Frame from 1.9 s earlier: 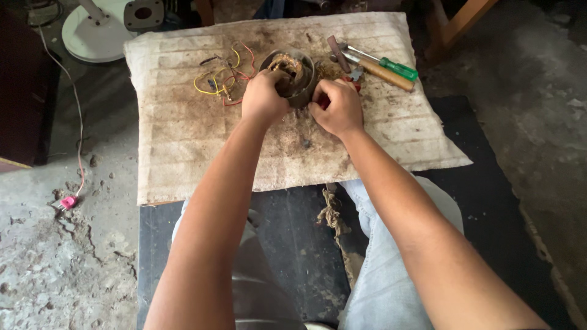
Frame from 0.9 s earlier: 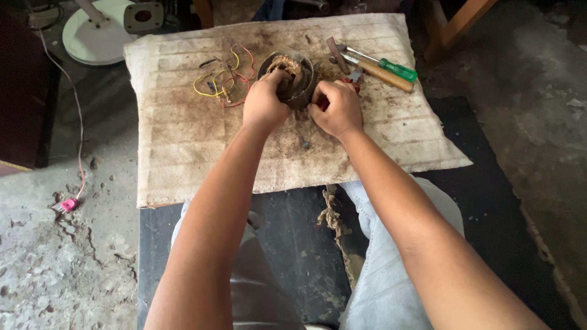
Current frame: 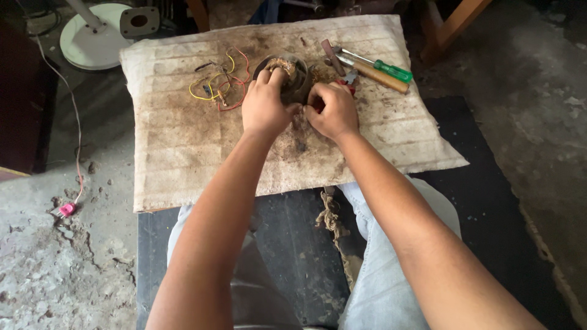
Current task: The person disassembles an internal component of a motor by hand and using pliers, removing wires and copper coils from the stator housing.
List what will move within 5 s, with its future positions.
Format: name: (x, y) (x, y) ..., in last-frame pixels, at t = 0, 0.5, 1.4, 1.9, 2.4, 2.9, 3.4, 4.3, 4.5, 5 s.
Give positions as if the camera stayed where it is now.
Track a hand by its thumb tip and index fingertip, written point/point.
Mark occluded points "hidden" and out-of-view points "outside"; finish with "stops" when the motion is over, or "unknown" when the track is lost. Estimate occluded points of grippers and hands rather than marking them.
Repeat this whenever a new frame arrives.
red-handled cutting pliers: (347, 86) (347, 84) (340, 91) (339, 90) (340, 91) (341, 87) (334, 91) (343, 69) (343, 58) (313, 103)
left hand: (296, 109)/(284, 76) (271, 102)/(271, 71) (281, 96)/(270, 74) (283, 96)/(265, 68) (286, 117)/(256, 65) (291, 108)/(256, 66) (290, 111)/(255, 66) (289, 110)/(268, 77) stops
right hand: (309, 106)/(313, 103) (312, 104)/(314, 103) (312, 101)/(315, 77) (312, 102)/(314, 79) (314, 101)/(312, 88) (315, 109)/(310, 111) (318, 110)/(310, 109) (354, 63)/(346, 57) (353, 41)/(343, 35) (311, 123)/(298, 105)

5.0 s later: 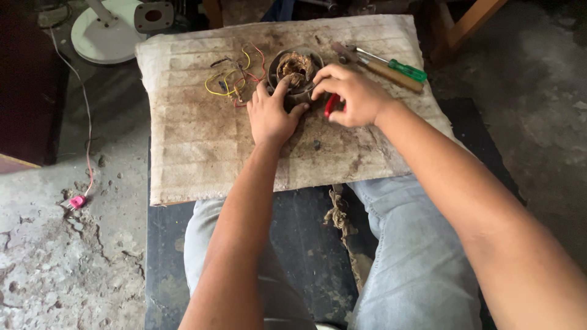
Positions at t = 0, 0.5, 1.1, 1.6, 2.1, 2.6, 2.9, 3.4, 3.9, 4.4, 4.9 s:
red-handled cutting pliers: (334, 101) (346, 102) (351, 100) (349, 80) (309, 52) (320, 52) (323, 54) (314, 56) (319, 65) (333, 67) (337, 67)
left hand: (307, 108)/(288, 77) (308, 107)/(288, 76) (310, 104)/(283, 74) (312, 110)/(282, 49) (307, 114)/(284, 53) stops
right hand: (331, 121)/(319, 103) (363, 126)/(326, 114) (356, 137)/(335, 124) (347, 89)/(335, 76) (312, 52)/outside (336, 47)/outside (347, 41)/outside (328, 66)/outside (319, 61)/(320, 41) (377, 14)/(361, 36) (388, 31)/(368, 38)

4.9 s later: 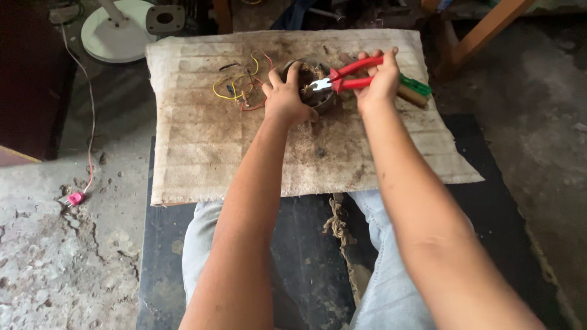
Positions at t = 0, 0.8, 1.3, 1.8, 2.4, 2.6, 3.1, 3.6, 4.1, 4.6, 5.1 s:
red-handled cutting pliers: (347, 77) (331, 63) (342, 73) (342, 76) (335, 75) (341, 77) (343, 79) (348, 78) (352, 83) (374, 52) (395, 94)
left hand: (313, 123)/(298, 61) (315, 122)/(299, 61) (315, 124)/(300, 62) (316, 124)/(301, 62) (316, 122)/(298, 64) (319, 118)/(293, 61) (321, 115)/(290, 64) (321, 116)/(289, 64) (320, 117)/(290, 64) (320, 117)/(290, 64) (326, 89)/(292, 65)
right hand: (398, 45)/(378, 51) (348, 34)/(360, 0) (374, 37)/(358, 34) (367, 33)/(365, 40) (331, 52)/(339, 45) (359, 47)/(361, 36) (362, 48)/(366, 43) (385, 33)/(380, 46) (400, 47)/(387, 64) (379, 12)/(385, 22) (410, 77)/(418, 78)

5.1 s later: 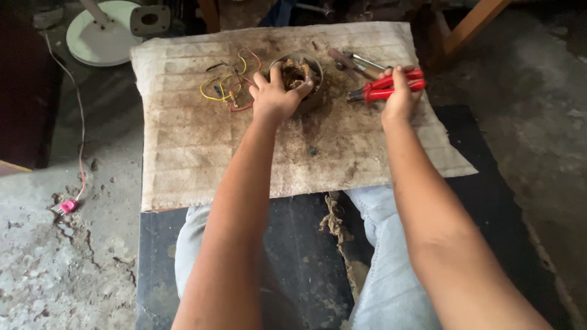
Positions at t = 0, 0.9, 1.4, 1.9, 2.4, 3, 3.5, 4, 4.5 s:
red-handled cutting pliers: (383, 88) (382, 89) (382, 89) (381, 87) (380, 87) (374, 95) (383, 74) (334, 66) (318, 70)
left hand: (312, 87)/(277, 63) (307, 95)/(277, 67) (308, 91)/(275, 66) (317, 91)/(274, 65) (315, 113)/(275, 65) stops
right hand: (398, 70)/(406, 71) (395, 69)/(403, 69) (393, 70)/(403, 68) (393, 69)/(402, 68) (392, 66)/(412, 67) (384, 114)/(391, 79) (395, 95)/(384, 87) (358, 72)/(352, 55) (338, 72)/(341, 56)

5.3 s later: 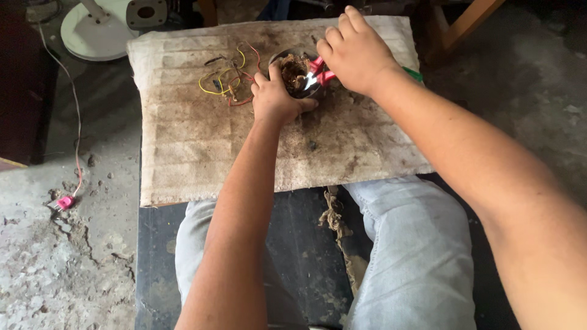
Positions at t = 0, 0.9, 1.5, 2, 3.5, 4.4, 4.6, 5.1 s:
right hand: (334, 61)/(328, 41) (345, 70)/(343, 51) (350, 73)/(345, 51) (351, 71)/(345, 56) (345, 65)/(341, 48) (351, 70)/(347, 50) (351, 67)/(349, 52) (359, 70)/(351, 57)

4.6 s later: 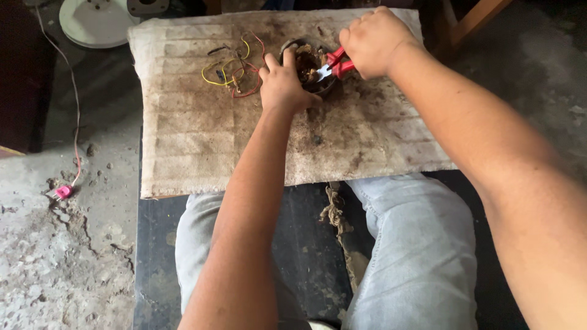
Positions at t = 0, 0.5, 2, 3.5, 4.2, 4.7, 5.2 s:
red-handled cutting pliers: (340, 62) (343, 64) (367, 71) (373, 65) (370, 69) stops
left hand: (318, 106)/(289, 45) (315, 106)/(290, 48) (315, 77)/(304, 66) (322, 57)/(312, 58) (313, 71)/(313, 70) (314, 70)/(310, 70) (314, 73)/(309, 69)
right hand: (361, 59)/(360, 43) (369, 63)/(362, 49) (357, 83)/(385, 67) (362, 72)/(386, 67) (358, 78)/(384, 70) stops

